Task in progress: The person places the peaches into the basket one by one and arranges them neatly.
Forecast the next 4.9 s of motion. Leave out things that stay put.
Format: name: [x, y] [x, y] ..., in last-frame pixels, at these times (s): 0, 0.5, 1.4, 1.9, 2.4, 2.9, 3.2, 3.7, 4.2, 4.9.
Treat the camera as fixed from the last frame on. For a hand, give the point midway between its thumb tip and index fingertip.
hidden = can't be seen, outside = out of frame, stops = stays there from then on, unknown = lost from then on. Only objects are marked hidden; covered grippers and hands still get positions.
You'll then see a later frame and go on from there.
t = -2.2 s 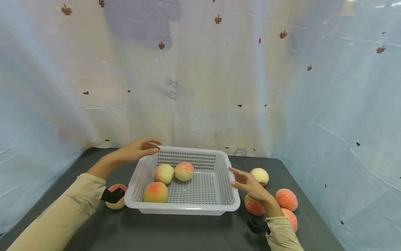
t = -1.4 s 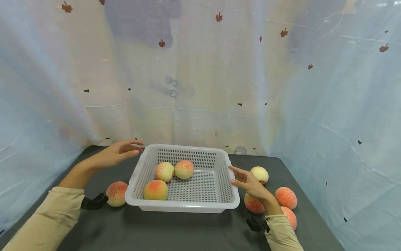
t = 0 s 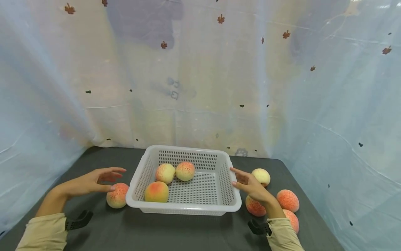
pink speckled peach: [118, 195] [118, 195] [114, 172] [132, 158] [158, 169] [173, 180] [176, 185] [178, 192] stops
left hand: [117, 179] [119, 190] [112, 168] [132, 155] [158, 168] [172, 180] [176, 186] [180, 192] stops

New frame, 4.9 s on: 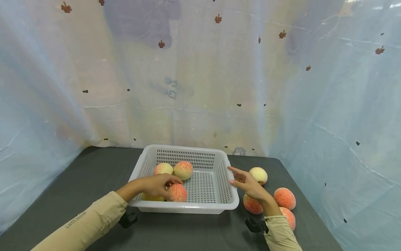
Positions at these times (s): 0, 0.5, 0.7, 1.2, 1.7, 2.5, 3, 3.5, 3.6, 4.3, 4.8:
left hand: [175, 193] [176, 191] [175, 189] [170, 179] [166, 168] [141, 153] [135, 158] [137, 165] stops
right hand: [227, 175] [227, 175] [227, 175] [227, 175] [227, 175] [227, 175] [227, 174] [232, 171] [235, 169] [254, 167] [274, 170]

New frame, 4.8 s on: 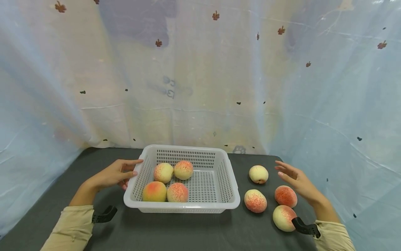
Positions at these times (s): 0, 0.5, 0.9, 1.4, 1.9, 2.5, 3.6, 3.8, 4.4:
red-orange peach: [286, 197] [286, 197] [286, 197] [286, 197] [287, 192] [279, 173] [239, 166] [233, 167] [218, 173]
right hand: [275, 169] [287, 180] [288, 189] [285, 191] [286, 186] [279, 168] [240, 161] [233, 163] [217, 168]

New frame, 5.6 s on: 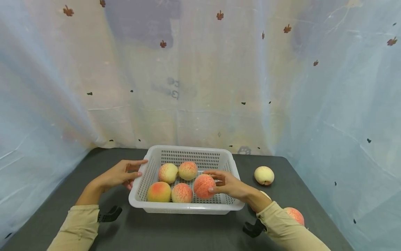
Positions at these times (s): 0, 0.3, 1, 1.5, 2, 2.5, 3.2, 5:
red-orange peach: [205, 187] [204, 189] [202, 196] stops
right hand: [203, 182] [201, 186] [200, 196] [198, 193] [201, 184] [218, 176] [256, 176] [289, 213]

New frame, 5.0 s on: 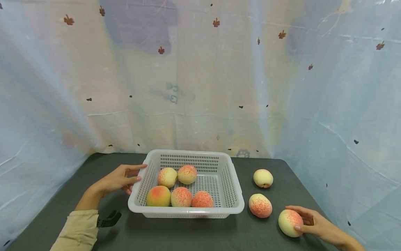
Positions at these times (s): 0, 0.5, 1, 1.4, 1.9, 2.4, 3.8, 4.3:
pale yellow peach with pink blush: [291, 222] [289, 205] [281, 197] [273, 191] [261, 185] [248, 182] [209, 167] [202, 164]
right hand: [288, 215] [286, 199] [279, 192] [272, 186] [260, 181] [246, 177] [205, 163] [198, 159]

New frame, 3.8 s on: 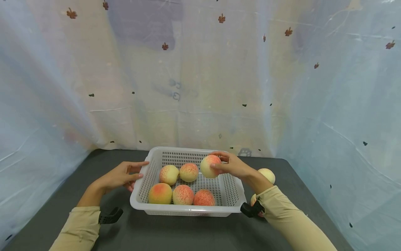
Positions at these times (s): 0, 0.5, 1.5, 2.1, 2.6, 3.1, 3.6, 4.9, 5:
pale yellow peach with pink blush: [211, 166] [204, 163] [208, 169] [207, 173] stops
right hand: [207, 161] [200, 157] [202, 166] [202, 168] [203, 162] [200, 155] [204, 157] [251, 175] [253, 177]

